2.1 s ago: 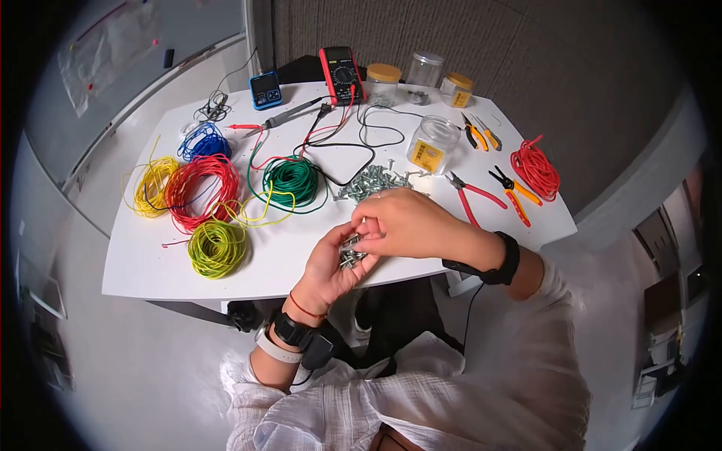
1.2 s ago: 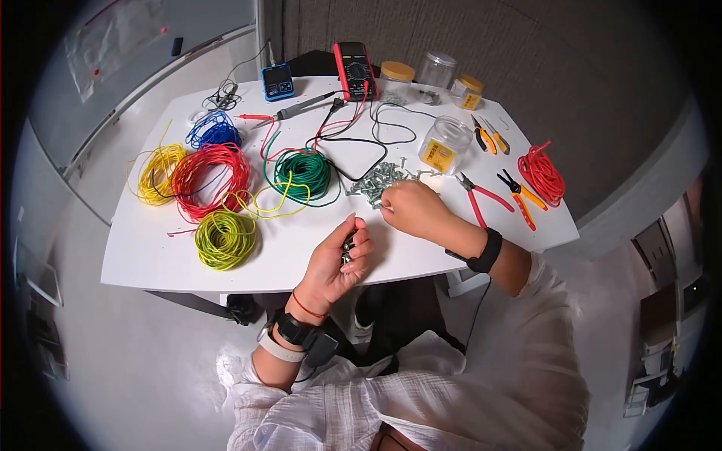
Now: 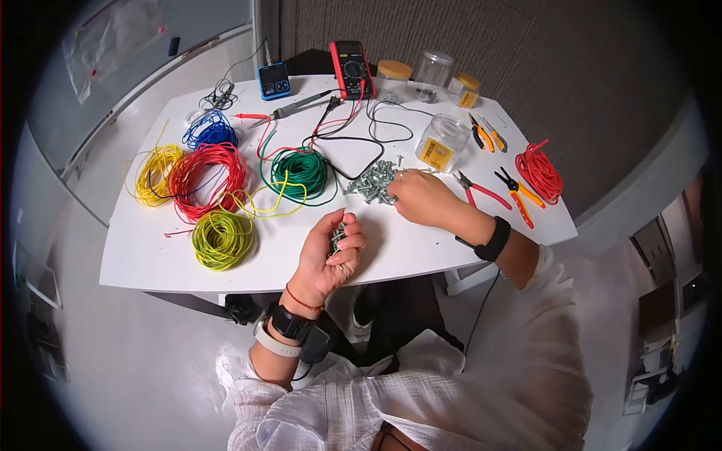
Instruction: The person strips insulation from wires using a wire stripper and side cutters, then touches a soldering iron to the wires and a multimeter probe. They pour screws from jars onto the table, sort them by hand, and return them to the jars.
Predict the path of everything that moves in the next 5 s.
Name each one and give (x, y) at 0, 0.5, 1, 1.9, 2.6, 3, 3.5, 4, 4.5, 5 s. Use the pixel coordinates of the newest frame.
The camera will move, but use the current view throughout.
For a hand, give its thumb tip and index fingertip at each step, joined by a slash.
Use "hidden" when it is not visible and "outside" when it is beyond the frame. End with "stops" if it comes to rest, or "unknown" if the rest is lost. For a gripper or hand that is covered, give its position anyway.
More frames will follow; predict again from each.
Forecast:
handful of silver screws: (337, 238) (339, 238) (359, 238) hidden hidden hidden hidden hidden hidden hidden
left hand: (340, 212)/(345, 218) (341, 212)/(346, 218) (360, 207)/(376, 210) (458, 83)/(461, 93) (467, 122)/(467, 121) (455, 113)/(455, 111) (476, 127)/(471, 117) (411, 244)/(408, 233) (413, 227)/(437, 229) (388, 223)/(396, 231)
right hand: (401, 202)/(398, 197) (409, 194)/(411, 188) (374, 234)/(374, 219) (455, 240)/(458, 239) (452, 242)/(457, 239) (445, 242)/(449, 238) (452, 223)/(456, 212) (441, 206)/(437, 196) (434, 240)/(431, 229) (428, 213)/(423, 207)

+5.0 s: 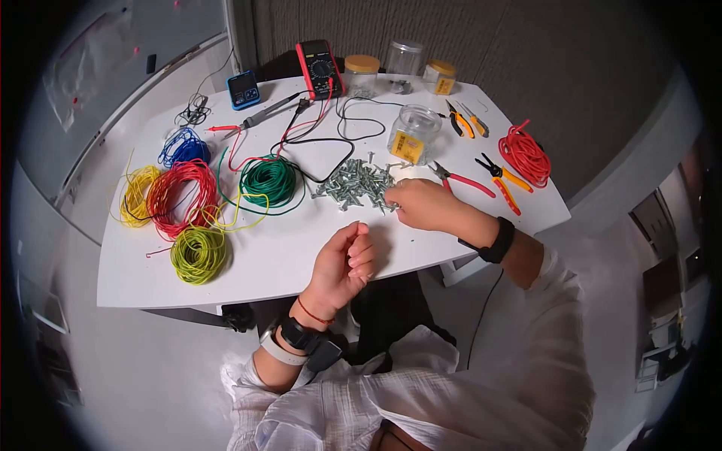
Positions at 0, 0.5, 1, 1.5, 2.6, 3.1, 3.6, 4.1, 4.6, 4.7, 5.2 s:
handful of silver screws: (375, 250) (365, 251) (363, 249) (348, 254) (363, 250) (348, 245) (347, 246) (347, 247) (364, 246) (353, 247) (340, 248)
left hand: (354, 226)/(362, 234) (363, 224)/(385, 226) (358, 224)/(378, 225) (352, 223)/(361, 226) (361, 221)/(380, 223) (355, 218)/(361, 223) (350, 220)/(358, 226) (350, 223)/(360, 229) (360, 220)/(377, 220) (353, 223)/(365, 223) (343, 221)/(352, 223)
right hand: (401, 209)/(396, 203) (405, 205)/(403, 199) (392, 197)/(391, 190) (396, 214)/(397, 200) (407, 202)/(400, 194) (401, 192)/(398, 186) (412, 186)/(410, 183) (420, 177)/(416, 178) (374, 224)/(369, 215) (379, 189)/(383, 183) (390, 207)/(395, 202)

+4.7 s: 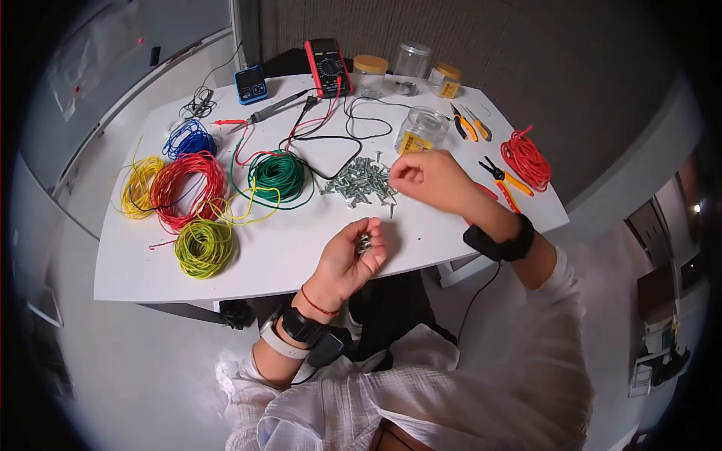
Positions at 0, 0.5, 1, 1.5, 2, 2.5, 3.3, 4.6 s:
handful of silver screws: (362, 244) (350, 243) (370, 243) (345, 240) (346, 241) hidden hidden hidden
pile of silver screws: (361, 180) (361, 180) (361, 180) (361, 180) (361, 180) (361, 180) (372, 182) (383, 177)
left hand: (363, 220)/(375, 220) (354, 218)/(363, 220) (369, 218)/(389, 219) (351, 215)/(358, 219) (348, 217)/(356, 223) (444, 126)/(429, 124) (398, 199)/(387, 164) (453, 92)/(439, 93)
right hand: (392, 186)/(395, 181) (397, 205)/(402, 201) (399, 235)/(403, 226) (399, 186)/(402, 178) (397, 195)/(402, 185) (434, 238)/(440, 235) (431, 247)/(437, 239) (430, 248)/(435, 241)

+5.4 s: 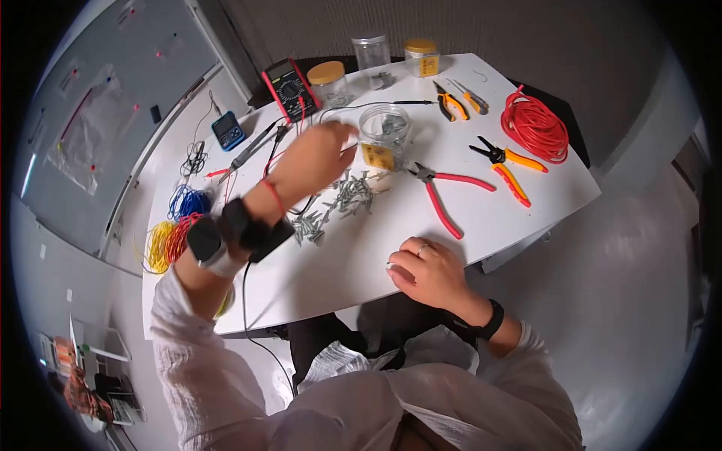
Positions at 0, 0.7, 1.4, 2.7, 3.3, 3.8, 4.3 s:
pile of silver screws: (345, 198) (328, 213) (321, 222) (340, 223) (333, 208) (361, 86) (388, 126)
left hand: (348, 148)/(352, 135) (329, 250)/(298, 225) (305, 281)/(309, 252) (349, 255)/(323, 206) (341, 227)/(338, 219) (365, 101)/(359, 101) (394, 118)/(387, 115)
right hand: (395, 272)/(400, 264) (349, 192)/(339, 180) (378, 233)/(358, 222) (343, 214)/(335, 191) (407, 135)/(404, 117) (389, 151)/(402, 135) (401, 139)/(423, 98)

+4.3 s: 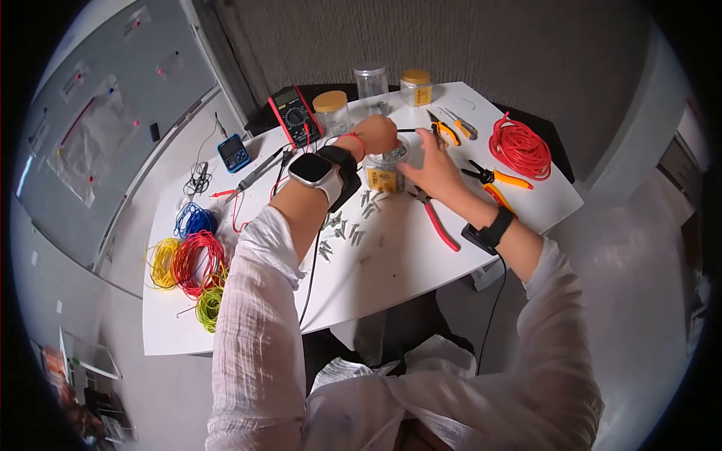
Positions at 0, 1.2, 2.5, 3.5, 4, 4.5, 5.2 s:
left hand: (395, 145)/(388, 142) (317, 264)/(328, 249) (334, 214)/(332, 209) (328, 232)/(333, 223) (318, 217)/(322, 212) (376, 149)/(379, 141) (346, 227)/(344, 223)
right hand: (403, 164)/(422, 127) (384, 218)/(376, 218) (411, 198)/(413, 181) (352, 227)/(346, 222) (366, 179)/(363, 179) (396, 135)/(390, 123) (373, 226)/(365, 218)

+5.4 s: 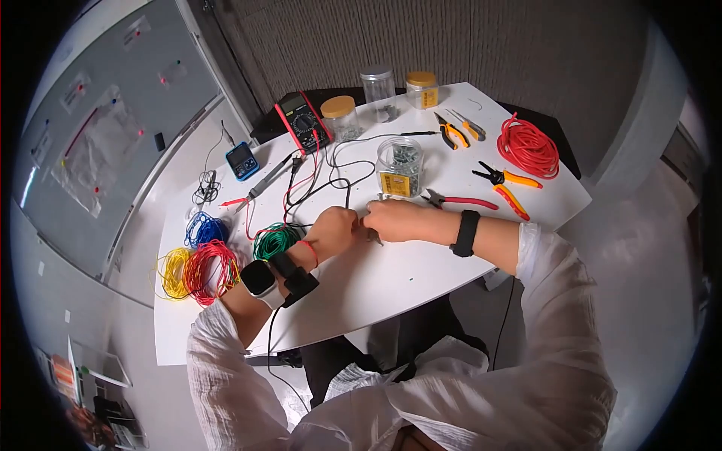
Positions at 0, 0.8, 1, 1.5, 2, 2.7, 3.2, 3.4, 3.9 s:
left hand: (352, 231)/(352, 227) (378, 245)/(379, 229) (367, 247)/(374, 236) (361, 238)/(369, 231) (359, 236)/(365, 234) (398, 93)/(405, 79) (367, 190)/(368, 181) (379, 218)/(388, 201) (370, 210)/(372, 208)
right hand: (381, 231)/(377, 229) (394, 223)/(386, 218) (394, 227)/(389, 225) (398, 226)/(393, 226) (411, 152)/(404, 148) (425, 226)/(419, 225) (429, 98)/(426, 96) (409, 151)/(403, 140) (399, 209)/(397, 209)

